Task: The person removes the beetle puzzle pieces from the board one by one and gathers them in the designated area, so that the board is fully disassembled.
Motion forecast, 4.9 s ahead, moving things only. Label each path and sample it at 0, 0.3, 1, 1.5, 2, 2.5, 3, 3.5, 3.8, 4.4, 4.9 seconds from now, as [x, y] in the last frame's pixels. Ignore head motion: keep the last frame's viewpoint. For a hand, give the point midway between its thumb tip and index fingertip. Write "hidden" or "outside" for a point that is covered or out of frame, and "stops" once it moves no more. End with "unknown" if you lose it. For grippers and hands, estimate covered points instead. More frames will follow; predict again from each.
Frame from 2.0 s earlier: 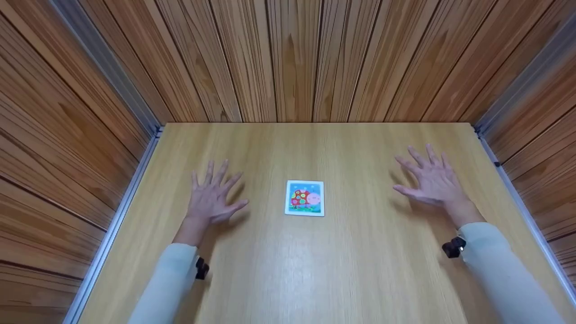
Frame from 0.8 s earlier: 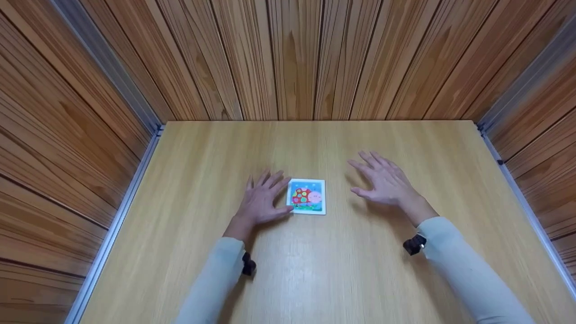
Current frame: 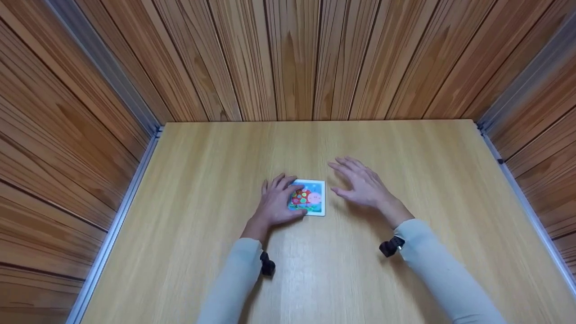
right hand: [335, 177] [329, 178] [319, 186] stops

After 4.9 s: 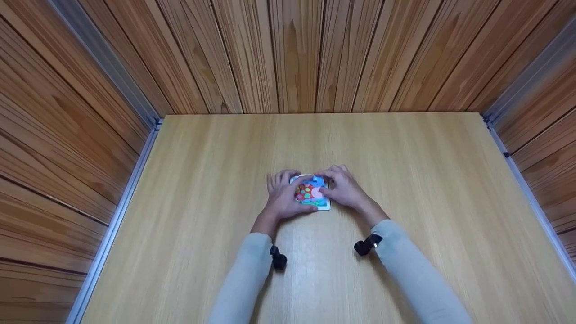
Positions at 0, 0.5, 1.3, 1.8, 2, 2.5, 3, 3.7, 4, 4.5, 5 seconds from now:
blue corner puzzle piece: [320, 182] [320, 180] [326, 176] [343, 170] [351, 168] [368, 164] [380, 163] [382, 167] stops
right hand: [322, 183] [324, 181] [329, 176] [347, 170] [355, 168] [373, 164] [385, 163] [386, 167] [386, 167] [386, 166] [373, 167]

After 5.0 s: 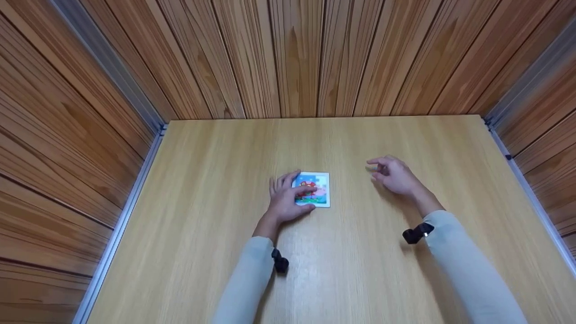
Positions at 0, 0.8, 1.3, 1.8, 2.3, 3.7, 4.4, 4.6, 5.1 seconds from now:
pink puzzle piece: [320, 191] [320, 191] [320, 191] [320, 191] [320, 187] [320, 186] [320, 183] [322, 181] [334, 180]
right hand: [374, 170] [341, 175] [327, 180] [324, 186] [324, 187] [325, 186] [327, 184] [328, 182] [339, 181]

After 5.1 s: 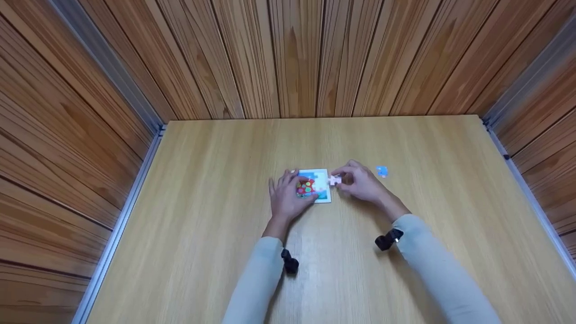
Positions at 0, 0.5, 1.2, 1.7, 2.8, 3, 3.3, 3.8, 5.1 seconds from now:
pink puzzle piece: [335, 180] [353, 176] [372, 173] [382, 181] [384, 185] [384, 185] [385, 185] hidden [385, 184]
right hand: [339, 181] [357, 177] [377, 176] [387, 182] [388, 186] [388, 185] [389, 185] [377, 183] [333, 186]

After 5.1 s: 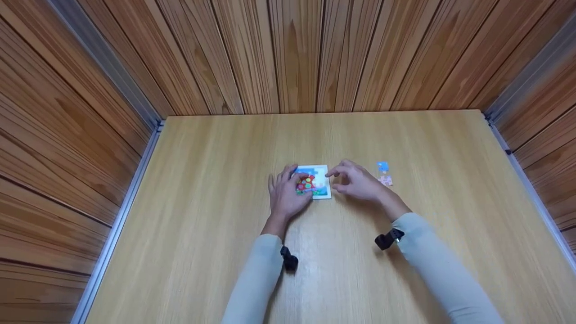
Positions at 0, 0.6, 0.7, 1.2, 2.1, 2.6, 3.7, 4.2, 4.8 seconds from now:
blue-green corner puzzle piece: [322, 191] [322, 191] [322, 191] [322, 191] [322, 188] [322, 188] [324, 187] [331, 185] [350, 182]
right hand: [334, 182] [326, 185] [325, 185] [325, 187] [326, 188] [325, 186] [327, 187] [334, 185] [352, 182]

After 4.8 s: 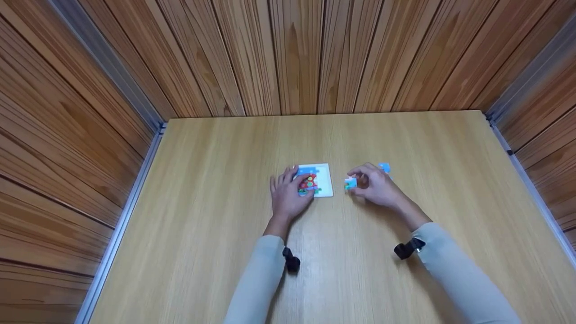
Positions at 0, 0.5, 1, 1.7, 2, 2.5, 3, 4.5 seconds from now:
blue-green corner puzzle piece: [351, 184] [365, 185] [381, 188] [390, 194] [391, 195] [392, 196] [391, 195] hidden
right hand: [354, 183] [368, 186] [384, 189] [394, 196] [394, 197] [394, 197] [393, 196] [342, 178]

